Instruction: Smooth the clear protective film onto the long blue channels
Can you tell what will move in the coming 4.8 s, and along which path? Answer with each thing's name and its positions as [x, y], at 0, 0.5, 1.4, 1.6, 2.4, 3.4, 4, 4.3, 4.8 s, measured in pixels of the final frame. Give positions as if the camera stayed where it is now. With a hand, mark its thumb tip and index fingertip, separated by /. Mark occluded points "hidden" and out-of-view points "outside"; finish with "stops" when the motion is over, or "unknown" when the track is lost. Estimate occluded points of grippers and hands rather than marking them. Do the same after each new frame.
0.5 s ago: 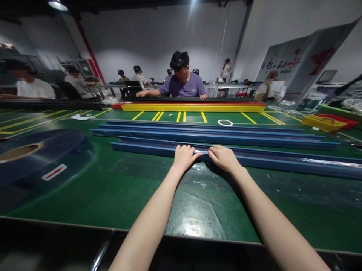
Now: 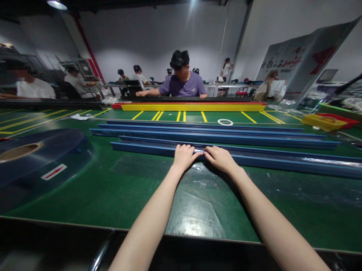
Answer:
long blue channel: [229, 157] [228, 156] [231, 155] [236, 156] [237, 157] [236, 156] [236, 157] [234, 156] [227, 153]
left hand: [202, 154]/[194, 153] [203, 154]/[193, 153] [202, 155]/[196, 152] [200, 154]/[193, 151] [201, 154]/[192, 153] [201, 154]/[192, 152] [201, 154]/[192, 153] [196, 157]/[192, 152] [179, 155]/[172, 151]
right hand: [205, 153]/[205, 154] [209, 147]/[212, 153] [216, 144]/[217, 151] [225, 144]/[226, 151] [225, 145]/[226, 153] [209, 150]/[212, 156] [209, 150]/[212, 156] [210, 150]/[212, 157] [206, 149]/[212, 157]

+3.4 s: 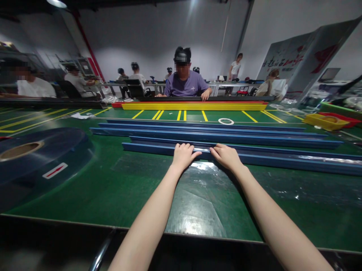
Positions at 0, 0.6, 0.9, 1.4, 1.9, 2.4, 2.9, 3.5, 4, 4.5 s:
long blue channel: [238, 156] [237, 156] [235, 156] [228, 153] [215, 153] [212, 152] [209, 151] [206, 151] [204, 151] [199, 152]
left hand: [201, 153]/[193, 152] [202, 153]/[193, 152] [197, 157]/[193, 151] [180, 155]/[173, 150] [173, 152]/[166, 149] [162, 152]/[156, 147] [158, 154]/[152, 147] [146, 150]/[144, 149] [148, 150]/[144, 149] [150, 153]/[144, 153]
right hand: [210, 149]/[213, 155] [210, 149]/[213, 155] [211, 150]/[213, 156] [207, 148]/[213, 156] [188, 147]/[192, 152] [186, 149]/[191, 156] [176, 150]/[181, 153] [174, 153]/[175, 152] [174, 153]/[171, 148] [177, 155]/[173, 148]

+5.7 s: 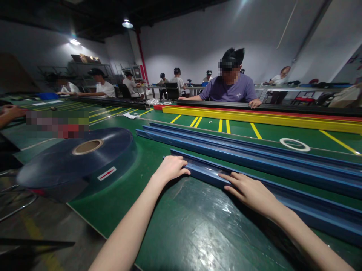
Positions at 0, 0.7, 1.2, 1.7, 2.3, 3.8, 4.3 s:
long blue channel: [273, 196] [275, 195] [274, 197] [265, 195] [252, 189] [293, 206] [303, 209]
left hand: [191, 172]/[183, 170] [190, 172]/[185, 169] [171, 149]/[172, 157] [165, 150]/[170, 157] [166, 151]/[170, 159] [157, 152]/[161, 153] [199, 152]/[198, 155]
right hand: [227, 186]/[219, 175] [227, 186]/[223, 179] [227, 186]/[225, 180] [225, 185]/[222, 180] [189, 172]/[193, 174] [269, 192]/[263, 182] [336, 204]/[331, 206]

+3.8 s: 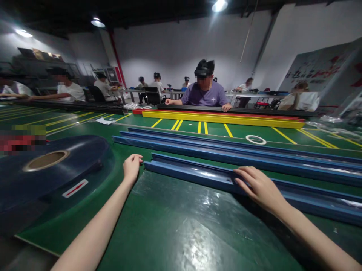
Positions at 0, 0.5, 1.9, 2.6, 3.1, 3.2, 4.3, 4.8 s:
long blue channel: [255, 188] [265, 191] [238, 171] [229, 168] [228, 165] [227, 165] [220, 154] [218, 152]
long blue channel: [229, 154] [229, 154] [229, 154] [229, 154] [229, 154] [229, 154] [223, 148] [222, 147]
left hand: [137, 157]/[142, 158] [179, 153]/[179, 156] [192, 158]/[193, 155] [178, 155]/[181, 153] [177, 151]/[179, 147] [177, 150]/[178, 147] [176, 143]/[177, 141] [176, 142]/[176, 140]
right hand: [238, 180]/[233, 173] [281, 182]/[280, 184] [252, 171]/[251, 161] [241, 169]/[245, 167] [238, 162]/[239, 154] [238, 162]/[238, 155] [232, 154]/[234, 149] [232, 151]/[232, 149]

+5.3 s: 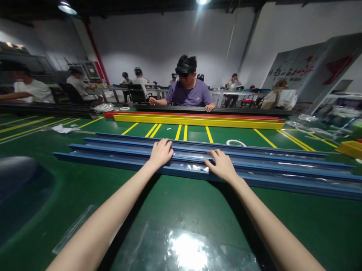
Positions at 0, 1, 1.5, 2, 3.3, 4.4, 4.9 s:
long blue channel: [204, 148] [204, 148] [203, 147] [204, 144] [225, 189] [213, 192] [203, 190]
left hand: [171, 149]/[172, 144] [198, 146]/[196, 142] [199, 145]/[193, 141] [198, 146]/[195, 134] [242, 203]/[217, 179] [206, 198]/[192, 178] [180, 189]/[173, 174]
right hand: [206, 159]/[208, 154] [199, 146]/[203, 143] [199, 143]/[205, 147] [206, 139]/[207, 139] [252, 187]/[245, 178] [230, 193]/[226, 180] [229, 189]/[229, 186]

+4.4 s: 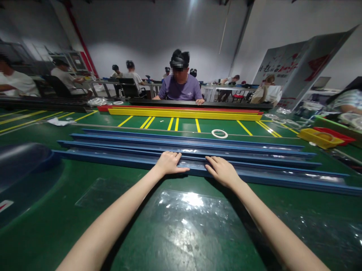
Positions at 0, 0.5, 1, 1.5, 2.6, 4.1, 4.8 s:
long blue channel: [195, 166] [188, 165] [178, 167] [156, 166] [117, 158] [104, 169] [105, 169]
left hand: [189, 170]/[180, 158] [170, 165]/[164, 155] [153, 160]/[152, 154] [188, 165]/[187, 163] [182, 163]/[182, 159] [185, 178]/[185, 168] [188, 191]/[179, 191]
right hand: [207, 166]/[206, 158] [207, 163]/[209, 162] [208, 163]/[211, 166] [196, 161]/[197, 167] [206, 164]/[206, 168] [213, 172]/[210, 167] [198, 197]/[208, 198]

